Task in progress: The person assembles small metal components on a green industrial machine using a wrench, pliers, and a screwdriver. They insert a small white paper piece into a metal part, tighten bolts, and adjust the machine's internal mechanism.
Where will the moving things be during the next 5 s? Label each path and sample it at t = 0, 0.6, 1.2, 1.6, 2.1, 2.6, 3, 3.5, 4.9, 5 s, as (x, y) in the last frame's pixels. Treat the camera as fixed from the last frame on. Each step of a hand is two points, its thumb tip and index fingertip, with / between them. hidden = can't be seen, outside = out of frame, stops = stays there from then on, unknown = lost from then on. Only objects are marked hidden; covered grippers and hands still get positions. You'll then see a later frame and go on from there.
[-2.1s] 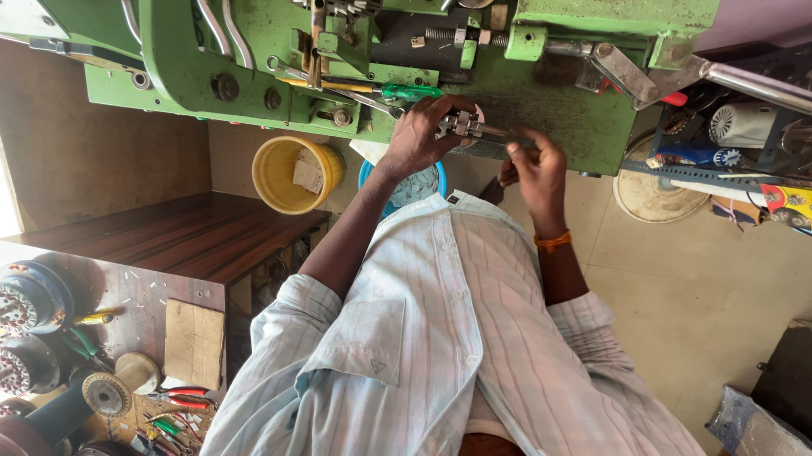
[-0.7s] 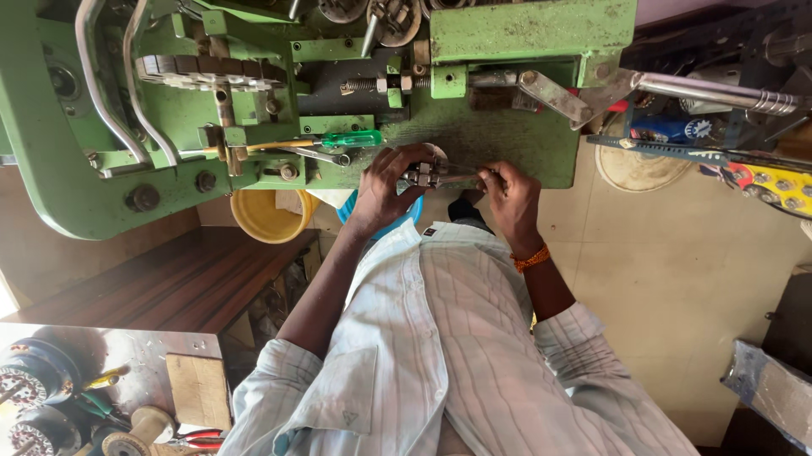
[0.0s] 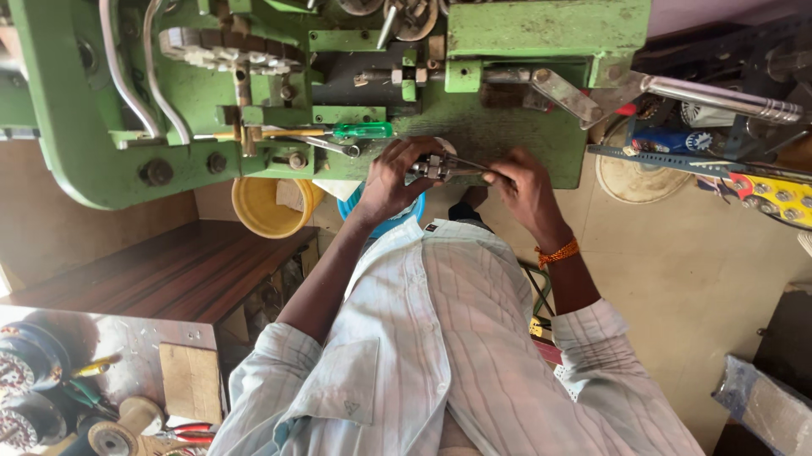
metal winding fixture with round white base and fins: (434, 165) (439, 164) (441, 164) (439, 163) (439, 157) (434, 157) (436, 158) (456, 158) (448, 154) (461, 153)
L-shaped hex key: (472, 163) (476, 161) (476, 162) (479, 160) (497, 162) (471, 169) (472, 167) (489, 177) hidden hidden
left hand: (439, 184)/(436, 150) (440, 182)/(438, 146) (443, 182)/(442, 145) (443, 183)/(443, 145) (440, 175)/(440, 138) (430, 176)/(438, 139) (433, 178)/(441, 141) (454, 176)/(454, 140) (451, 176)/(440, 133) (439, 191)/(428, 138)
right hand: (487, 168)/(491, 163) (493, 180)/(496, 167) (492, 166)/(491, 161) (495, 163)/(493, 159) (516, 169)/(512, 160) (489, 182)/(487, 169) (487, 179)/(487, 168) (507, 176)/(504, 172) (496, 189)/(471, 155) (507, 177)/(471, 121)

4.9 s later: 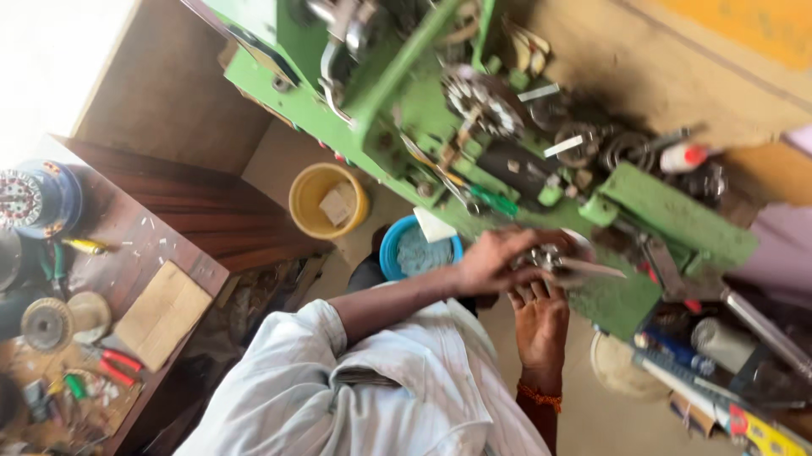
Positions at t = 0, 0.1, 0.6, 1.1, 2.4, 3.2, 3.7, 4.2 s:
metal winding fixture with round white base and fins: (551, 258) (573, 264) outside (485, 37) (438, 83) (446, 77) (463, 87) (436, 84)
round slotted stator with white inserts: (482, 104) (482, 104) (482, 104) (482, 104) (505, 111) (489, 97) (472, 83) (473, 91)
left hand: (541, 276)/(556, 240) (549, 282)/(569, 240) (341, 129)/(355, 135) (360, 146)/(369, 153) (412, 93)/(408, 63) (486, 124)/(493, 100) (489, 119)/(484, 94) (446, 94)/(466, 94)
right hand: (565, 307)/(550, 269) (597, 303)/(577, 245) outside (469, 80)/(503, 29) (563, 133)/(568, 124) (503, 105)/(514, 87) (492, 94)/(504, 69) (478, 94)/(488, 74)

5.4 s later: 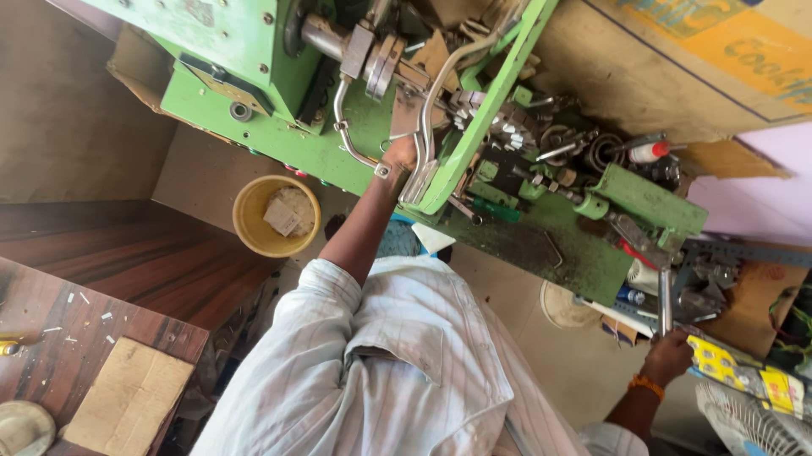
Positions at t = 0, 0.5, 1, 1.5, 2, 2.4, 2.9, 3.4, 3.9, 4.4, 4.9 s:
metal winding fixture with round white base and fins: (416, 81) (405, 74) (412, 73) (417, 50) (329, 250) (491, 259) (504, 245) (502, 246) (497, 251) stops
L-shaped hex key: (554, 248) (554, 248) (554, 248) (554, 248) (554, 248) (554, 248) (547, 248) (541, 248) (535, 248) (530, 242) (530, 235)
chrome lever handle: (665, 310) (674, 299) (707, 276) stops
left hand: (445, 100)/(462, 98) (414, 103)/(415, 78) (384, 87)/(402, 62) (415, 58)/(408, 23) (308, 257)/(312, 230) (487, 299)/(477, 226) (473, 254)/(470, 216) (496, 261)/(508, 236) (491, 267)/(508, 240) (491, 276)/(510, 245) (491, 274)/(513, 244)
right hand: (691, 317)/(659, 331) (694, 305)/(668, 316) (698, 282)/(680, 288) (604, 345)/(595, 354) (427, 271)/(413, 262) (516, 274)/(496, 237) (506, 259)/(510, 234) (539, 242)/(546, 235) (515, 254)/(516, 249) (515, 252)/(516, 246) (516, 249)/(518, 236)

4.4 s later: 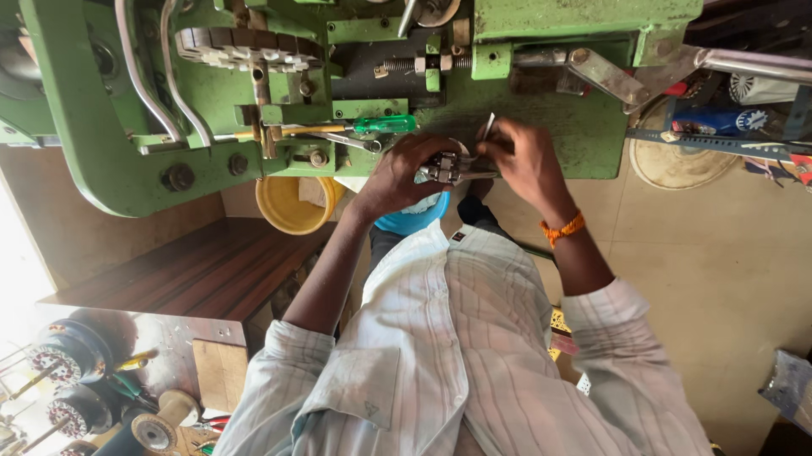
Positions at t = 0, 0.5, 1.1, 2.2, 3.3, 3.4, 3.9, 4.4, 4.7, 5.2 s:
metal winding fixture with round white base and fins: (445, 166) (449, 166) (445, 166) (446, 151) (445, 149) (445, 149) (452, 151) stops
L-shaped hex key: (488, 127) (487, 118) (464, 103) (490, 143) (473, 167) (473, 181) (457, 180) (486, 171) (476, 172) (480, 179)
left hand: (448, 190)/(454, 146) (450, 187)/(456, 144) (458, 178)/(443, 146) (453, 201)/(444, 156) (414, 154)/(416, 146) (418, 157)/(418, 148) (456, 167)/(461, 131) (452, 168)/(453, 131) stops
right hand: (482, 146)/(482, 137) (481, 142)/(482, 124) (440, 113)/(459, 101) (526, 144)/(521, 136) (478, 181)/(469, 184) (481, 179)/(472, 184) (468, 191)/(459, 196) (490, 190)/(484, 189) (479, 189)/(476, 187) (480, 191)/(478, 195)

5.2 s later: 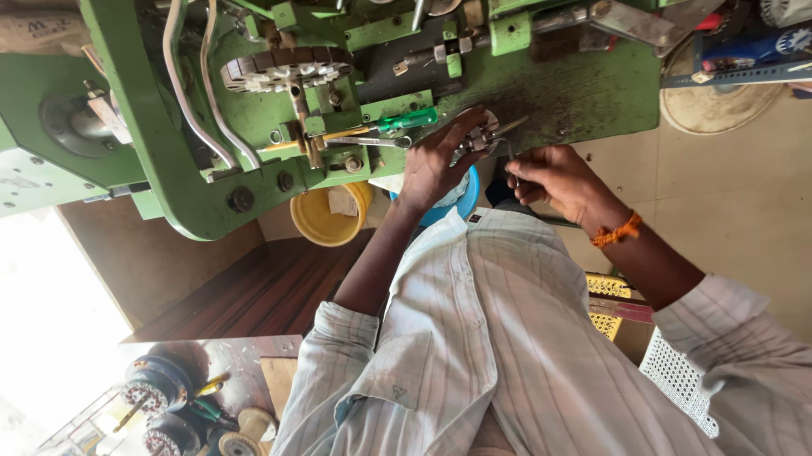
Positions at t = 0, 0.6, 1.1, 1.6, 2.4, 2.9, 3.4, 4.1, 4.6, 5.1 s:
metal winding fixture with round white base and fins: (478, 136) (471, 136) (460, 130) (463, 128) (464, 127) (487, 124) (470, 129) (474, 127) (480, 111) (499, 117)
L-shaped hex key: (511, 156) (551, 129) (536, 74) (536, 74) (536, 74) (544, 76) (553, 79) (489, 130) (518, 108) (563, 105)
left hand: (485, 154)/(479, 112) (483, 148)/(481, 115) (467, 106)/(470, 106) (471, 107)/(475, 100) (483, 106)/(481, 93) (489, 123)/(485, 105) (479, 128)/(470, 114) (481, 116)/(469, 101) (489, 86)/(469, 81) (514, 108)/(489, 103)
right hand: (514, 167)/(512, 172) (545, 139)/(555, 135) (481, 141)/(480, 141) (485, 133)/(483, 132) (536, 93)/(544, 84) (530, 103)/(551, 94) (559, 89)/(568, 83) (492, 136)/(502, 130) (526, 119)/(530, 114) (535, 118)/(548, 110)

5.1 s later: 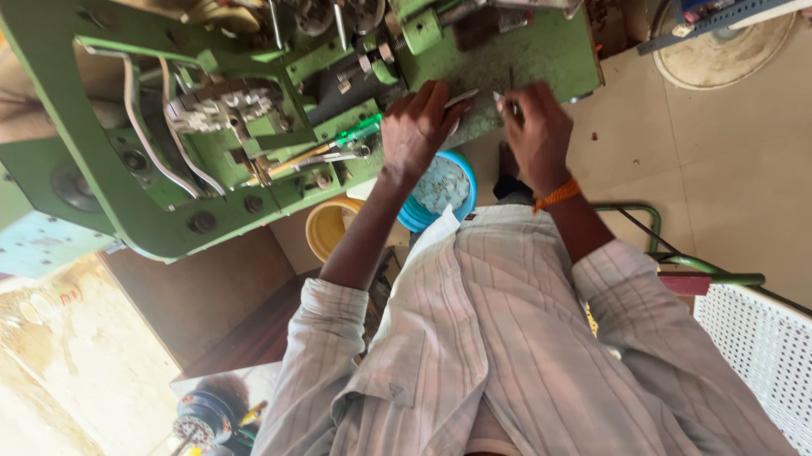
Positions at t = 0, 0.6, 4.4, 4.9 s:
metal winding fixture with round white base and fins: (455, 111) (445, 114) (422, 111) (452, 113)
L-shaped hex key: (513, 86) (495, 50) hidden hidden
small square metal block: (499, 98) (487, 81) stops
left hand: (465, 100)/(441, 101) (456, 127)/(433, 97) (466, 114)/(445, 61) (462, 132)/(446, 92)
right hand: (491, 105)/(500, 95) (513, 78)/(514, 52) (413, 46)/(417, 38) (579, 97)/(582, 84)

